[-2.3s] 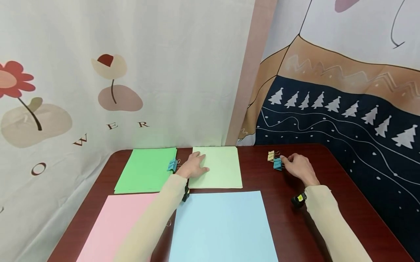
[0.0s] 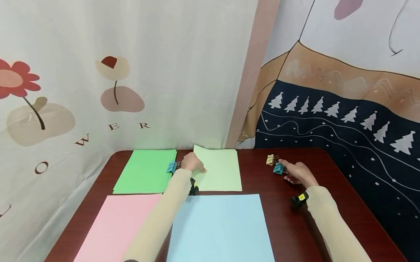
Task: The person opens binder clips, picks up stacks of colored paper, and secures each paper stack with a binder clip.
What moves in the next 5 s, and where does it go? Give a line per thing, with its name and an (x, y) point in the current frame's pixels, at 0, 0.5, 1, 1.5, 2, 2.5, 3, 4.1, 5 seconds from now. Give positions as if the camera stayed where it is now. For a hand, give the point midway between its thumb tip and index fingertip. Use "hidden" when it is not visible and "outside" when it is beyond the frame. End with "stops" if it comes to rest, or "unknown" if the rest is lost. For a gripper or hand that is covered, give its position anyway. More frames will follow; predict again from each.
blue binder clip: (279, 169) (279, 169) (279, 167) (277, 164) (272, 162) (268, 161) (262, 162) (253, 167) (251, 169)
left hand: (196, 167) (196, 164) (196, 160) (194, 158) (192, 157) (192, 158) (194, 160) (198, 165) (199, 166)
right hand: (277, 168) (280, 169) (281, 167) (279, 164) (276, 163) (271, 163) (265, 162) (255, 167) (251, 168)

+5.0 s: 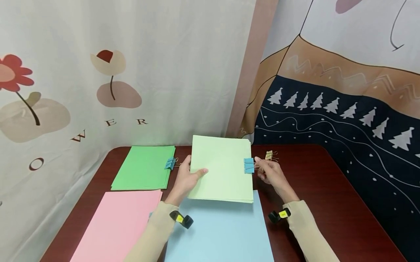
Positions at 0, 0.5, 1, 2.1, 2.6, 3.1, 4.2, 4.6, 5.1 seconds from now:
pale green paper stack: (222, 168) (218, 161) (217, 156) (218, 165) stops
blue binder clip: (249, 166) (245, 159) (242, 153) (238, 161) stops
left hand: (197, 163) (195, 156) (195, 152) (195, 163) (195, 168) (193, 161) (185, 175) (186, 198) (184, 209)
right hand: (250, 164) (247, 160) (241, 150) (237, 157) (237, 158) (240, 157) (258, 148) (267, 149) (270, 155)

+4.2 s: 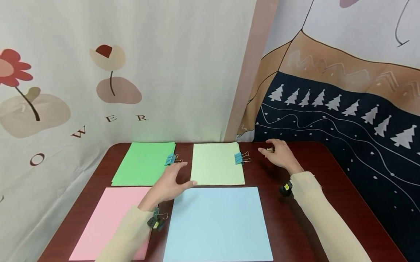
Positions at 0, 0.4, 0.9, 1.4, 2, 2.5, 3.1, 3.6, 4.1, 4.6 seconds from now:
yellow binder clip: (270, 151) (270, 151) (269, 153) (269, 153) (269, 153) (268, 157) (270, 158) (272, 164) (274, 160) (275, 158)
left hand: (185, 172) (186, 195) (184, 206) (184, 206) (185, 206) (185, 206) (183, 208) (180, 198) (178, 196) (179, 189)
right hand: (259, 145) (267, 147) (270, 152) (270, 154) (268, 150) (268, 155) (270, 154) (269, 160) (274, 155) (275, 154)

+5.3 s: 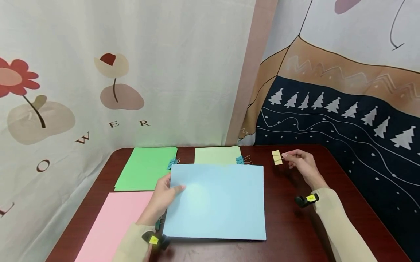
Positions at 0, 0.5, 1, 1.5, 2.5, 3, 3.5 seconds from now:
light blue paper stack: (216, 201) (219, 186) (220, 180) (218, 179) (221, 179) (221, 186) (220, 202)
yellow binder clip: (277, 157) (278, 160) (274, 166) (268, 170) (264, 169) (264, 176) (263, 193)
left hand: (178, 180) (178, 169) (179, 164) (178, 164) (181, 164) (181, 169) (179, 183)
right hand: (280, 155) (280, 158) (277, 164) (271, 168) (265, 167) (266, 175) (265, 192)

